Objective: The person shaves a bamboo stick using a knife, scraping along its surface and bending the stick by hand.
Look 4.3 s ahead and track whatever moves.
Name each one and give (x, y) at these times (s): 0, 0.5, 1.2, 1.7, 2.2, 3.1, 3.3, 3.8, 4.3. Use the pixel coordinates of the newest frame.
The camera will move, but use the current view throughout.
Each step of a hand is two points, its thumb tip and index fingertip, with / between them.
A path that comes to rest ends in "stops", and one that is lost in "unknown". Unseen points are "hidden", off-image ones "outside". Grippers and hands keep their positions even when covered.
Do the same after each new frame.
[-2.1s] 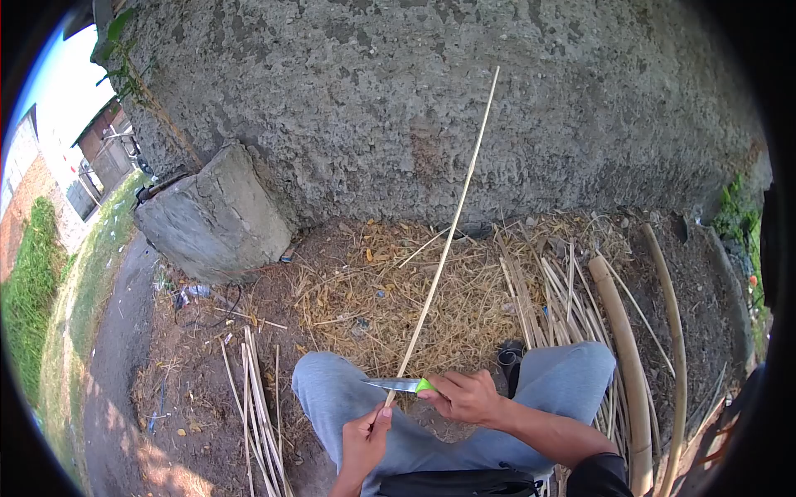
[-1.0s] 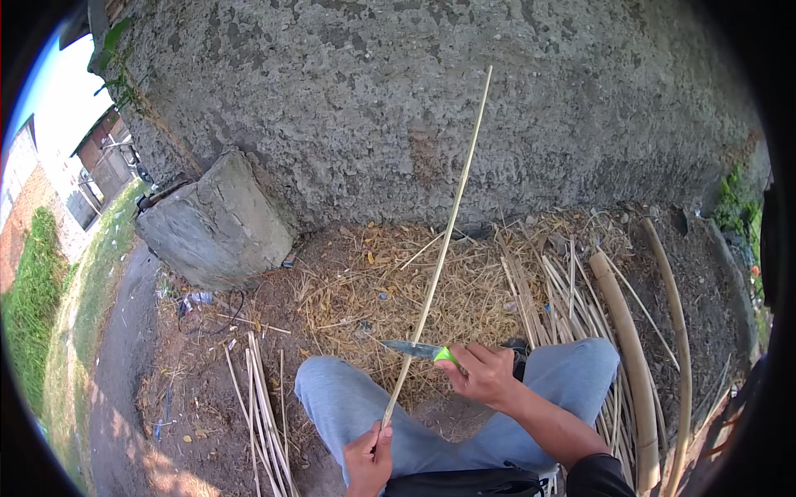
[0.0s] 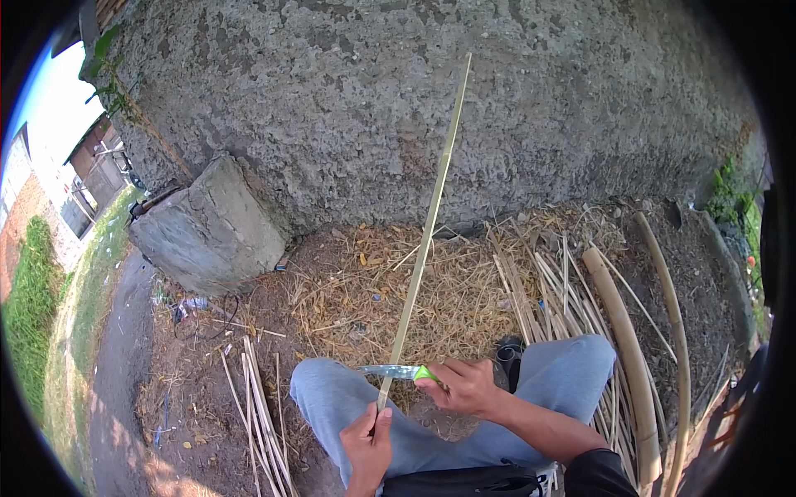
thin flat bamboo strip: (429, 230) (448, 256) (466, 294) (458, 309) (383, 308) (441, 232) (437, 227) (432, 253) (428, 247)
knife with green handle: (417, 373) (447, 319) (487, 280) (488, 278) (511, 265) (414, 383) (411, 385) (436, 327) (438, 331)
left hand: (388, 410)/(384, 406) (389, 426)/(389, 425) (383, 460)/(379, 454) (368, 481)/(368, 473) (329, 489)/outside (390, 405)/(403, 410) (390, 408)/(403, 412) (395, 415)/(403, 419) (387, 422)/(395, 427)
right hand: (416, 383)/(430, 369) (447, 328)/(459, 325) (482, 290)/(489, 293) (488, 283)/(496, 285) (506, 278)/(490, 295) (418, 393)/(425, 379) (416, 395)/(425, 381) (432, 354)/(444, 346) (433, 353)/(445, 341)

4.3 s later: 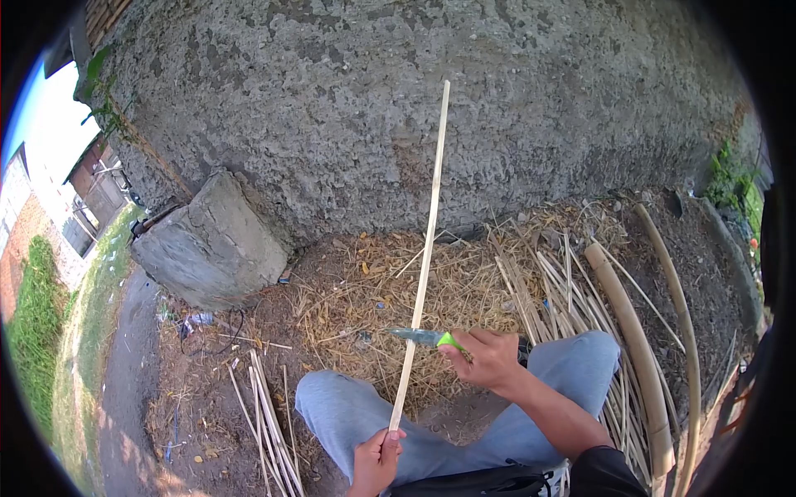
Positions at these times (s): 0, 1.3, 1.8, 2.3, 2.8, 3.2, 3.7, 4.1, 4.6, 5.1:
thin flat bamboo strip: (427, 255) (442, 277) (425, 269) (426, 267) (434, 236) (434, 243) (434, 248) (447, 273) (420, 302) (426, 244)
knife with green handle: (440, 338) (457, 314) (447, 337) (424, 390) (417, 401) (417, 398) (422, 370) (462, 305) (460, 322) (416, 391)
left hand: (394, 430)/(402, 435) (386, 455)/(389, 458) (375, 445)/(386, 456) (377, 439)/(385, 440) (381, 432)/(393, 427) (389, 425)/(407, 441) (394, 435)/(404, 447) (377, 460)/(383, 473) (358, 479)/(366, 493) (384, 437)/(391, 441)
right hand: (436, 360)/(447, 348) (454, 329)/(464, 321) (449, 352)/(458, 342) (429, 396)/(435, 381) (421, 409)/(427, 391) (420, 408)/(432, 393) (427, 378)/(439, 367) (464, 312)/(472, 311) (461, 334)/(467, 335) (420, 402)/(430, 388)

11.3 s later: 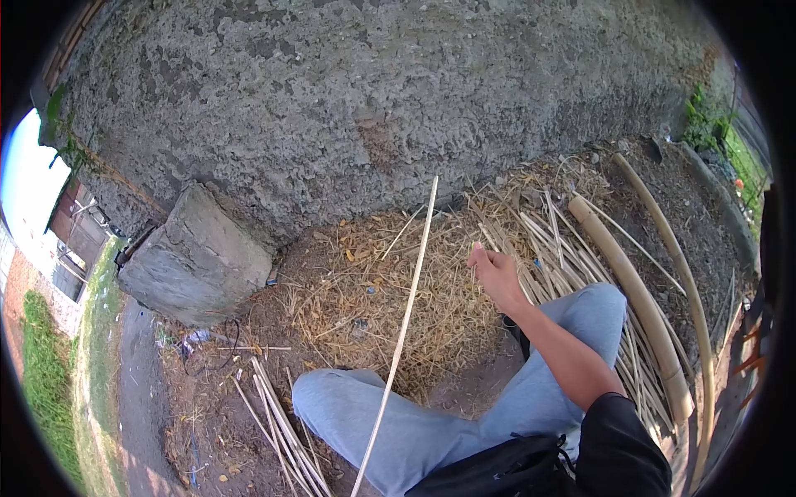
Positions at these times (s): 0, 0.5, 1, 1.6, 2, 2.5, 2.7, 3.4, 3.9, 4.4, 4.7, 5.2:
thin flat bamboo strip: hidden hidden hidden (433, 304) (368, 314) (415, 323) (415, 340) (419, 363) (410, 346) (388, 328) (405, 331) (404, 319)
knife with green handle: hidden hidden hidden (501, 244) (497, 233) (452, 295) (458, 280) (476, 235) (483, 250) (473, 266) (431, 327) (419, 349)

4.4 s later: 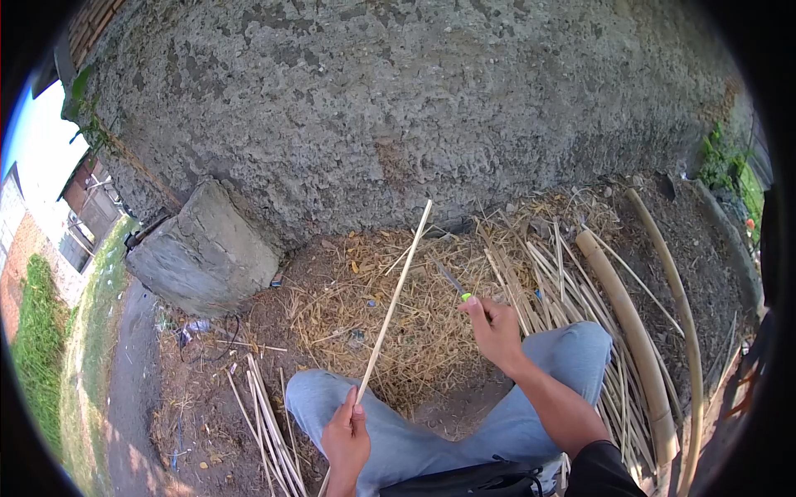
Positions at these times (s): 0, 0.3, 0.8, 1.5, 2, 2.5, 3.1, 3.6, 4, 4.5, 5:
thin flat bamboo strip: (378, 345) (394, 349) (394, 339) (399, 354) (398, 366) (395, 385) (376, 389) (385, 362) (392, 362) (391, 367) (382, 364)
knife with green handle: (465, 296) (418, 350) (403, 369) (433, 306) (446, 288) (450, 290) (455, 286) (407, 371) (403, 366) (426, 312) (405, 342)
left hand: (357, 406)/(352, 394) (364, 413)/(365, 407) (369, 416)/(372, 411) (368, 432)/(372, 429) (361, 452)/(367, 458) (356, 466)/(358, 480) (340, 478)/(346, 490) (357, 454)/(367, 455) (366, 448)/(376, 450) (366, 457)/(377, 459) (368, 446)/(375, 450)
right hand: (475, 298)/(466, 308) (424, 355)/(426, 350) (407, 377)/(414, 365) (429, 319)/(440, 316) (445, 298)/(454, 305) (448, 299)/(459, 305) (464, 283)/(461, 307) (413, 376)/(418, 369) (405, 383)/(416, 375) (423, 330)/(434, 328) (406, 350)/(421, 345)

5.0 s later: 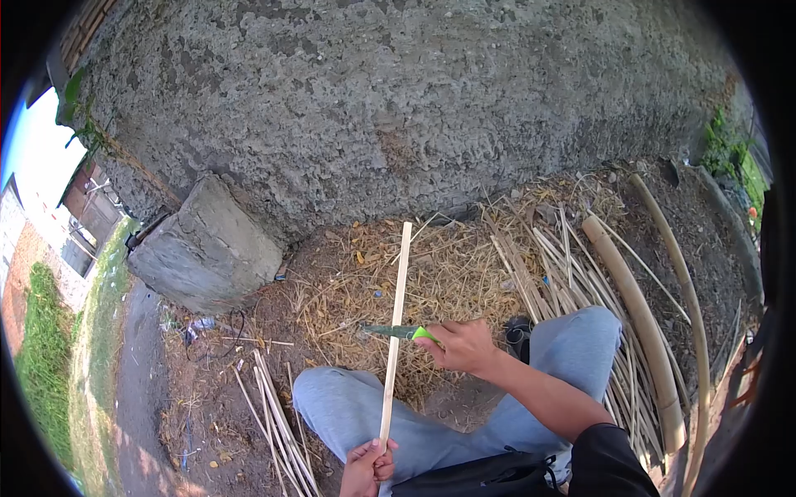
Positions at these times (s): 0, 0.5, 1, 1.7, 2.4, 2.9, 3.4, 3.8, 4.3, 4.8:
thin flat bamboo strip: (393, 357) (398, 357) (412, 372) (391, 384) (407, 343) (409, 333) (403, 340) (404, 343) (408, 355) (405, 357)
knife with green handle: (417, 333) (417, 340) (453, 285) (446, 304) (447, 311) (419, 350) (435, 312) (433, 320) (443, 307) (440, 307)
left hand: (382, 441)/(389, 445) (380, 442)/(392, 449) (377, 455)/(391, 465) (358, 471)/(364, 488) (386, 399)/(397, 409) (378, 395)/(389, 408) (372, 414)/(381, 425) (373, 420)/(382, 433) (375, 437)/(379, 445) (374, 444)/(377, 450)
right hand: (419, 341)/(433, 335) (422, 344)/(437, 341) (450, 296)/(462, 300) (453, 307)/(463, 319) (445, 323)/(456, 335) (422, 358)/(430, 346) (443, 312)/(452, 309) (439, 320)/(448, 318) (453, 307)/(460, 304) (443, 316)/(453, 314)

